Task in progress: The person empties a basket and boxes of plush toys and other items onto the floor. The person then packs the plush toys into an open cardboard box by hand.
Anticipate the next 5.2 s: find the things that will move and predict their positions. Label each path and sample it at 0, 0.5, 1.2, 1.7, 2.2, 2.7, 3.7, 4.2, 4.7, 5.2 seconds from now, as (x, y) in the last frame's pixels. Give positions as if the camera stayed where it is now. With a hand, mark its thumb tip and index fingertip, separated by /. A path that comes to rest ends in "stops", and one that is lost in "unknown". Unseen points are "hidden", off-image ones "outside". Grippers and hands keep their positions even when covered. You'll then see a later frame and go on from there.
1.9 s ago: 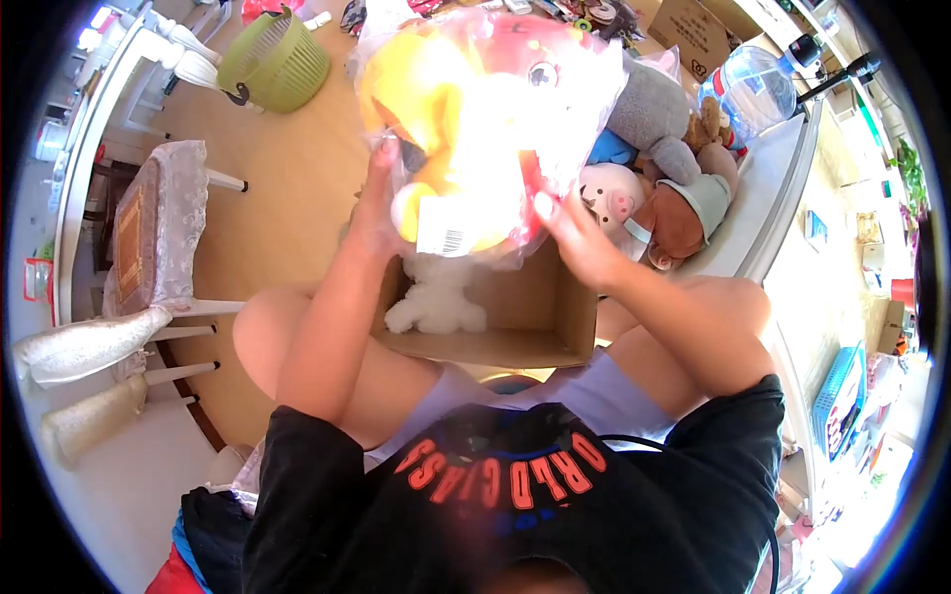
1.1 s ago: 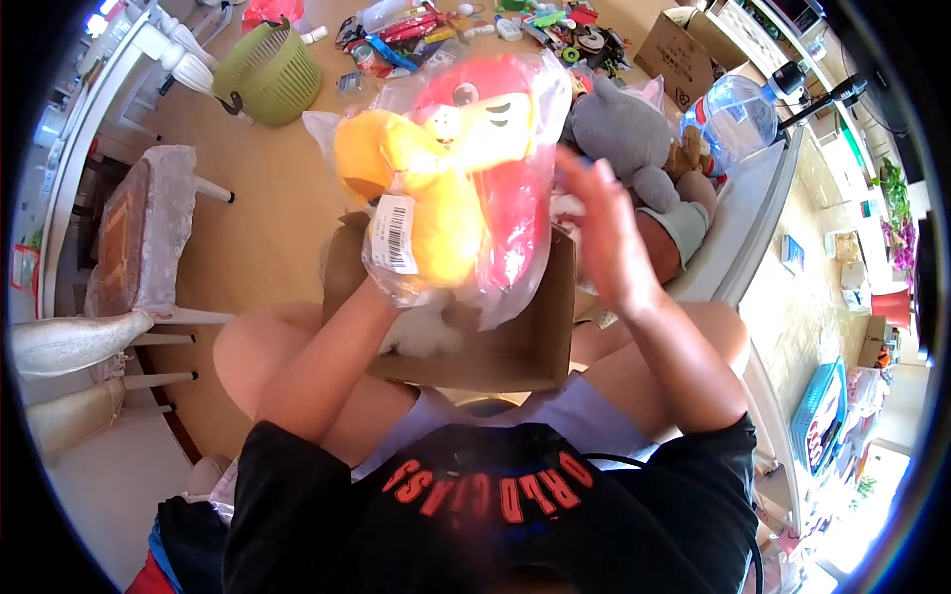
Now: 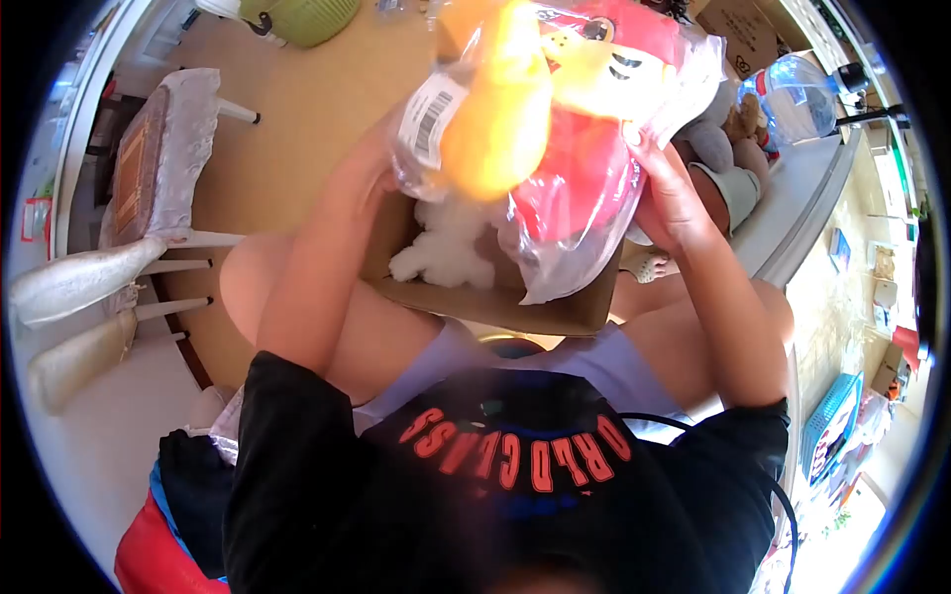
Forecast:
bagged yellow and red plush toy bundle: (547, 126) (529, 220) (529, 221) (503, 210) (507, 214) (506, 214) (525, 180) (519, 188) (520, 190) (518, 213)
large red tiger plush in a printed zip bag: hidden (626, 32) (626, 32) (626, 32) (626, 32) (626, 32) (626, 32) (625, 28) (627, 34) (641, 15)
white and pink rabbit plush: hidden (564, 49) (564, 49) (564, 49) (564, 49) (564, 49) (564, 49) (564, 49) (566, 47) (519, 95)
left hand: (475, 97)/(484, 80) (484, 184)/(511, 193) (514, 231)/(489, 190) (479, 222)/(472, 182) (470, 216)/(429, 175) (467, 194)/(434, 160) (522, 211)/(505, 160) (518, 210)/(498, 174) (525, 205)/(500, 177) (525, 208)/(516, 165)
right hand: (627, 129)/(593, 103) (559, 234)/(557, 201) (560, 223)/(566, 223) (526, 217)/(534, 206) (531, 220)/(551, 226) (501, 232)/(528, 214) (551, 68)/(553, 70) (618, 29)/(620, 27) (606, 32)/(614, 38) outside

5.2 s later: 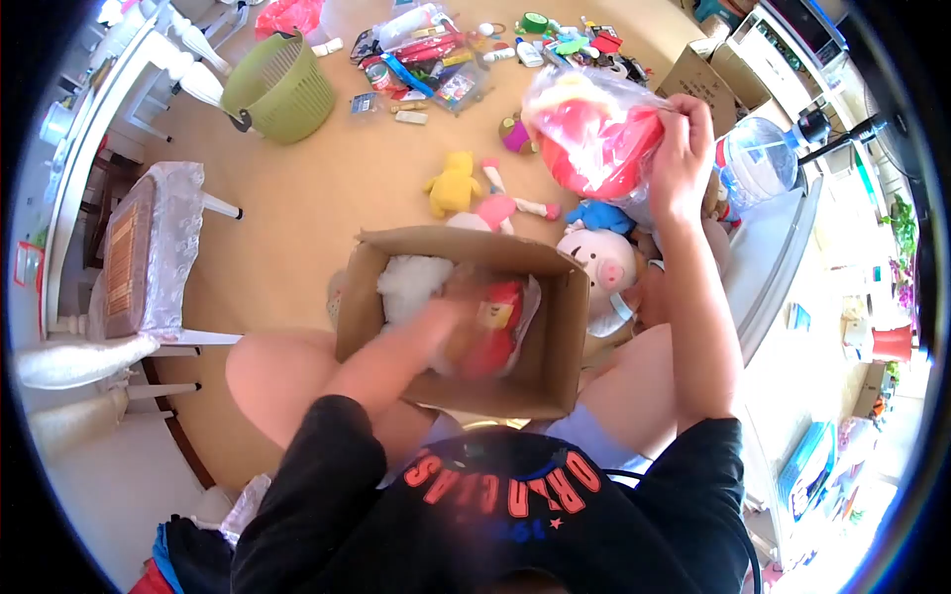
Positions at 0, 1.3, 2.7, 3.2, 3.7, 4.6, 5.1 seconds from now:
large red tiger plush in a printed zip bag: (597, 137) (511, 220) (514, 203) (534, 202) (476, 234) (500, 257) (469, 249)
left hand: (492, 331)/(483, 287) (486, 278)/(477, 243) (467, 275)/(440, 209) (493, 284)/(419, 211) (441, 273)/(472, 260) (472, 303)/(483, 283) (475, 302)/(472, 249)
right hand: (667, 110)/(662, 105) (675, 227)/(679, 145) (611, 205)/(558, 174) (611, 197)/(568, 177) (539, 322)/(561, 229) (641, 278)/(617, 191) (621, 188)/(571, 186)

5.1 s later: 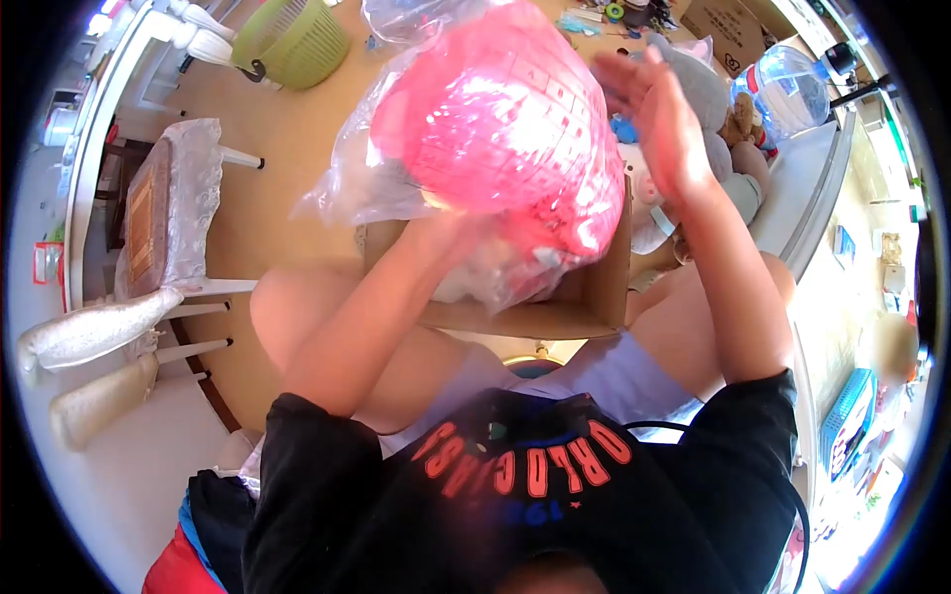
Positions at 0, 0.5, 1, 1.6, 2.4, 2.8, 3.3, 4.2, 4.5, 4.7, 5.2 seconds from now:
large red tiger plush in a printed zip bag: (498, 146) (506, 79) (539, 49) (530, 80) (533, 86) (519, 80) (522, 78) (551, 102) stops
left hand: (505, 170)/(499, 122) (510, 162)/(494, 105) (318, 97)/(431, 45) (386, 75)/(426, 65) (402, 92)/(429, 83) (393, 99)/(417, 85) (386, 101)/(412, 82) (406, 104)/(432, 88) (415, 103)/(440, 88) (412, 108)/(437, 94) (413, 109)/(441, 98)
right hand: (651, 60)/(599, 67) (631, 81)/(567, 77) (697, 51)/(668, 39) (686, 55)/(671, 33) (704, 52)/(692, 36) (685, 48)/(686, 27) (728, 71)/(705, 45) (673, 540)/(626, 574) (684, 541)/(638, 575) (677, 534)/(631, 574) (654, 538)/(604, 576)

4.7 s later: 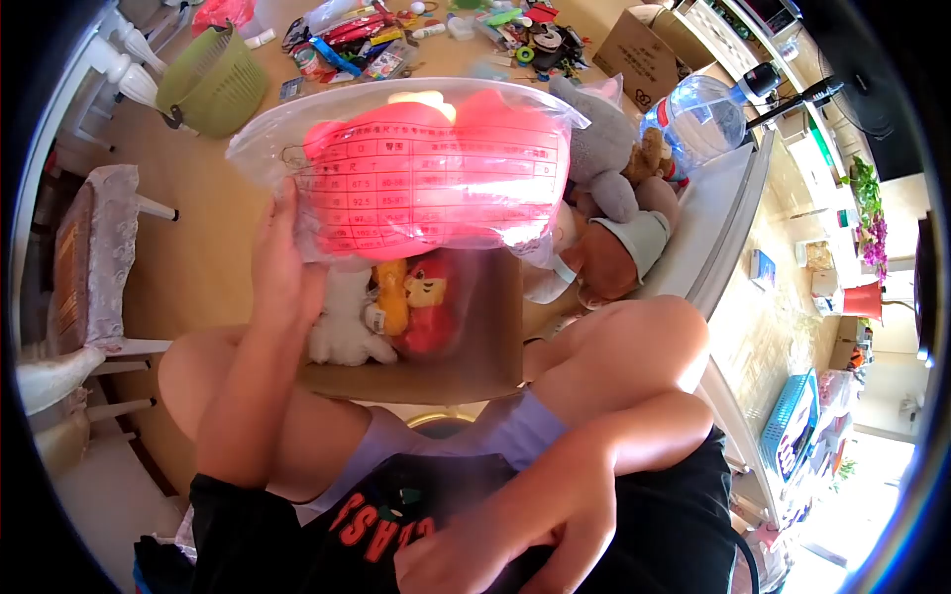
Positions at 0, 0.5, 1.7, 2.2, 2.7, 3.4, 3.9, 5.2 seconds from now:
right hand: outside outside (529, 590)/outside (542, 592)/outside (541, 586)/outside (521, 593)/outside (527, 583)/outside (539, 585)/(512, 590)

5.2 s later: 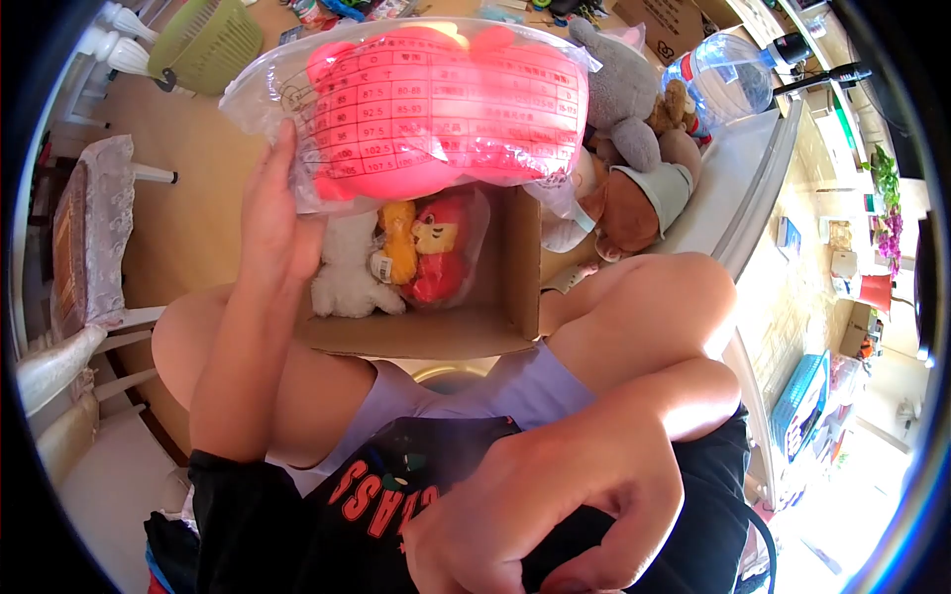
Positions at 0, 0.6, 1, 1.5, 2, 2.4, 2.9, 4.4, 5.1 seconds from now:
large red tiger plush in a printed zip bag: (434, 111) (435, 114) (416, 117) (407, 122) (404, 127) (402, 127) (402, 135) stops
left hand: (286, 125)/(319, 110) (290, 124)/(317, 112) (294, 124)/(314, 113) (291, 123)/(314, 112) (292, 127)/(317, 118) (290, 126)/(316, 116) (297, 121)/(319, 117) (271, 112)/(323, 115) (273, 113)/(326, 114)

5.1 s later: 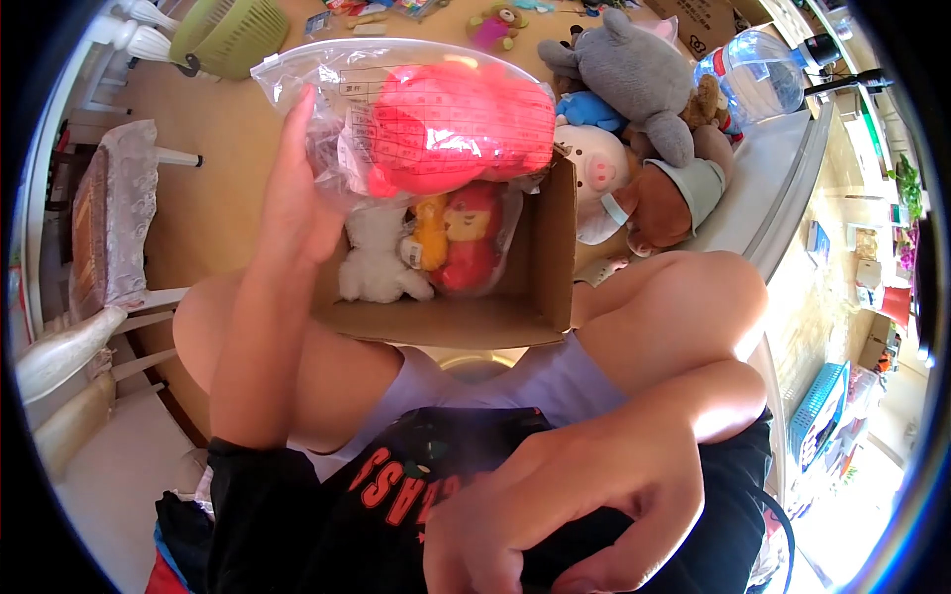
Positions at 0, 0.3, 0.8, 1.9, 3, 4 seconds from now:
left hand: (306, 92)/(361, 94) (308, 93)/(364, 99) (307, 94)/(365, 97) (312, 94)/(370, 102) (309, 99)/(366, 99) (360, 116)/(384, 114)
right hand: outside (497, 499)/(456, 429) (479, 341)/(463, 262) (503, 345)/(460, 268) outside outside

